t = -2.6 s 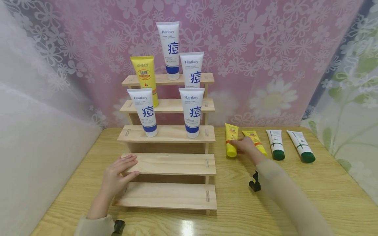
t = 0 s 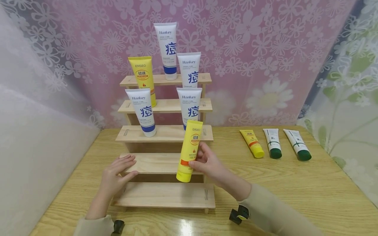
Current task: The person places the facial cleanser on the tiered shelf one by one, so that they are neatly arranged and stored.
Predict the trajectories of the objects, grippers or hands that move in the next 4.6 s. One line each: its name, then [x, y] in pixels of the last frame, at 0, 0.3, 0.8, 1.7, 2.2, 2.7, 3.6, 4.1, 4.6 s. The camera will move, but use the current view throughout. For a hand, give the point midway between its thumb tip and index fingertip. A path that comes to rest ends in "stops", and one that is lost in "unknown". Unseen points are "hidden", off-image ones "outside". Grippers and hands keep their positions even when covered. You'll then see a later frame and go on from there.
yellow facial cleanser tube: [190, 151] [178, 149] [161, 147] [142, 147] stops
right hand: [192, 152] [180, 150] [165, 149] [149, 150] [147, 151] [147, 151] [161, 152] [180, 154] [203, 152]

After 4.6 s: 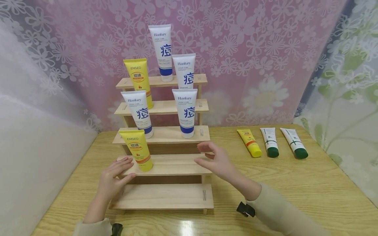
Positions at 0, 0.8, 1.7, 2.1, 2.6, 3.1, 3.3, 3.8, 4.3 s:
right hand: [200, 153] [240, 144] [254, 137] [255, 138] [254, 143] [252, 145] [252, 145] [254, 143] [254, 140]

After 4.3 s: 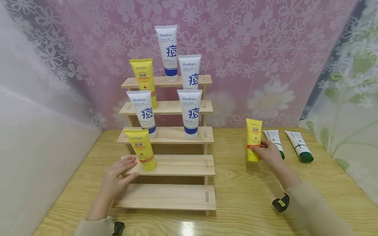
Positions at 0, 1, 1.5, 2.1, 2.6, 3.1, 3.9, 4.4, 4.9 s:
yellow facial cleanser tube: [253, 140] [240, 146] [226, 149] [207, 147] [196, 146] [191, 147] stops
right hand: [258, 143] [243, 151] [229, 154] [210, 152] [199, 151] [196, 153] [198, 152] [198, 153] [203, 154]

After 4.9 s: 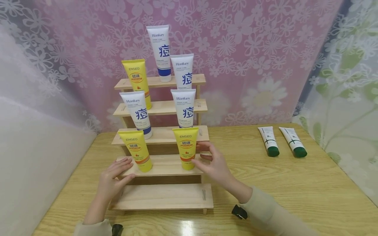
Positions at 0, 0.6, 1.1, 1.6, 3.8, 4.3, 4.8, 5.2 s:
right hand: [199, 153] [217, 151] [238, 147] [257, 144] [272, 143] unknown

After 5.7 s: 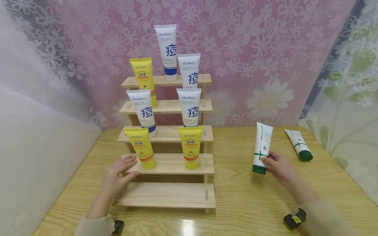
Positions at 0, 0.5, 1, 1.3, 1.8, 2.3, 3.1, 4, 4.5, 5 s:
white tube with green cap: [262, 148] [254, 153] [240, 162] [226, 168] [200, 173] [177, 176] [149, 177] [142, 178] stops
right hand: [265, 154] [254, 159] [240, 166] [226, 171] [201, 177] [180, 180] [156, 183] [149, 184] stops

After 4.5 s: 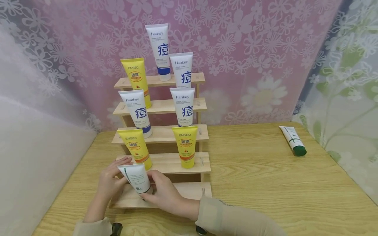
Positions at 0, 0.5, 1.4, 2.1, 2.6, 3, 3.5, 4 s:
right hand: [146, 185] [146, 186] [178, 184] [218, 176] [246, 163] [265, 152] [285, 141] [298, 136]

